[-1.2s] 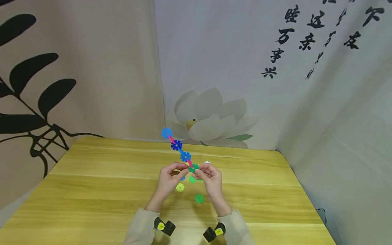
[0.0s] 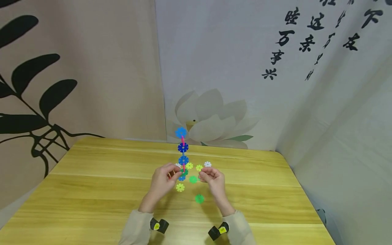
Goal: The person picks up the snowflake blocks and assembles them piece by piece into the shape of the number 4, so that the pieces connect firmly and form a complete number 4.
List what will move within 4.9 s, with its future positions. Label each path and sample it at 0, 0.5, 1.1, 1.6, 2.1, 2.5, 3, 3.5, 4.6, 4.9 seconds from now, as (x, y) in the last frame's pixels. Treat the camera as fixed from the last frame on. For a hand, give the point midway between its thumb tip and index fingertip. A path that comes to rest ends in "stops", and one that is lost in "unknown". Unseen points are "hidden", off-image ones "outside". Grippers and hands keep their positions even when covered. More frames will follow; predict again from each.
chain of joined multicolored snowflake blocks: (183, 160) (187, 164) (184, 160) (178, 155) (180, 156) (181, 158) (183, 160) (186, 163) (190, 170) (188, 164)
green snowflake block: (202, 179) (202, 179) (202, 177) (202, 177) (202, 179) (198, 177) (189, 171) (187, 173) (187, 180) (187, 174)
right hand: (197, 172) (204, 173) (198, 176) (198, 178) (199, 177) (197, 175) (188, 170) (185, 172) stops

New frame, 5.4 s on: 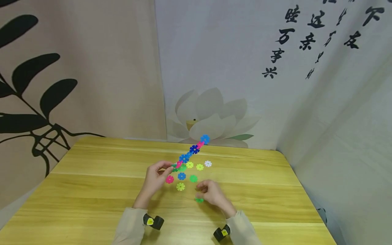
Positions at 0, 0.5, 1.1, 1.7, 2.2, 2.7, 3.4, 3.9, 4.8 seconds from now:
green snowflake block: (200, 199) (200, 198) (202, 199) (193, 175) (190, 171) (189, 170) (189, 170) (192, 166) (189, 164)
left hand: (170, 167) (169, 166) (169, 166) (170, 167) (170, 168) (171, 167) (171, 169) (174, 166) (184, 167)
right hand: (193, 192) (196, 200) (199, 196) (193, 174) (191, 171) (190, 171) (188, 171) (192, 166) (189, 165)

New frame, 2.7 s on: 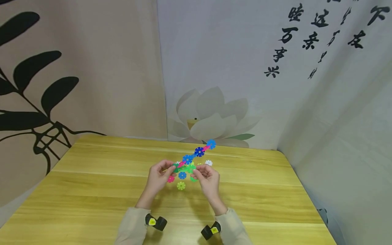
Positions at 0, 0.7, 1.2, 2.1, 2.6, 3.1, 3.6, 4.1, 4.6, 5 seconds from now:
chain of joined multicolored snowflake blocks: (187, 159) (188, 160) (190, 156) (187, 155) (181, 153) (176, 150) stops
green snowflake block: (183, 169) (184, 170) (186, 166) (182, 165) (176, 163) (172, 160) stops
green snowflake block: (190, 169) (190, 169) (193, 165) (190, 163) (184, 161) (180, 158) stops
green snowflake block: (194, 179) (194, 179) (194, 179) (194, 179) (194, 179) (194, 179) (194, 178) (194, 178) (191, 166) (189, 162)
left hand: (172, 166) (172, 168) (175, 165) (184, 166) (179, 165) (175, 162) stops
right hand: (190, 170) (189, 170) (193, 165) (190, 164) (191, 165) (191, 176) (190, 179) (193, 175) (191, 164) (189, 161)

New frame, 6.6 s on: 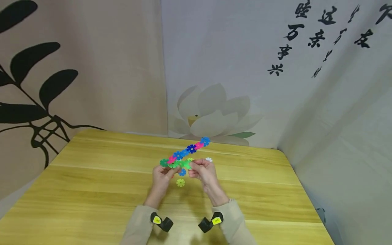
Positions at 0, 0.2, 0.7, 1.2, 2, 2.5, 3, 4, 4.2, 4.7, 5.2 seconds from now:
chain of joined multicolored snowflake blocks: (178, 156) (177, 156) (178, 153) (179, 156) (174, 148) stops
green snowflake block: (172, 165) (171, 165) (171, 162) (173, 165) (168, 158) (166, 158) stops
green snowflake block: (179, 164) (178, 163) (178, 161) (179, 164) (176, 157) stops
green snowflake block: (187, 165) (185, 164) (185, 164) (185, 167) (184, 158) stops
yellow snowflake block: (181, 182) (181, 182) (181, 182) (181, 182) (181, 182) (179, 182) (179, 182) (190, 162) stops
left hand: (177, 166) (175, 164) (176, 163) (177, 167) (172, 160) stops
right hand: (187, 164) (186, 163) (185, 167) (185, 170) (180, 178) (177, 182) (176, 183) (189, 163) stops

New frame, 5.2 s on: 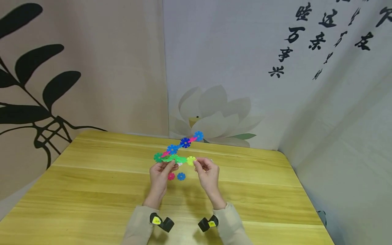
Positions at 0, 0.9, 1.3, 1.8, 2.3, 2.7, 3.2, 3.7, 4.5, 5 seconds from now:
chain of joined multicolored snowflake blocks: (172, 150) (175, 151) (176, 151) (176, 150) (172, 152) (170, 151) (166, 150) stops
green snowflake block: (166, 159) (169, 161) (170, 160) (170, 160) (167, 161) (164, 161) (159, 161) stops
yellow snowflake block: (191, 161) (191, 163) (192, 162) (192, 161) (191, 162) (188, 161) (184, 160) stops
yellow snowflake block: (201, 164) (201, 164) (201, 164) (201, 164) (201, 164) (201, 164) (201, 164) (201, 164) (197, 169) (193, 164)
left hand: (172, 161) (173, 162) (175, 162) (176, 161) (185, 164) (182, 164) (177, 164) stops

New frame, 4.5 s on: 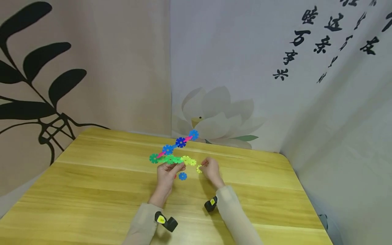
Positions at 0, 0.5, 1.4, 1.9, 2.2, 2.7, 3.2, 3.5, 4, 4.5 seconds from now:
yellow snowflake block: (200, 169) (196, 164) (194, 165) (195, 165) (194, 166) (193, 164) stops
right hand: (197, 166) (195, 163) (193, 164) (193, 164) (193, 166) (193, 160) (210, 162) stops

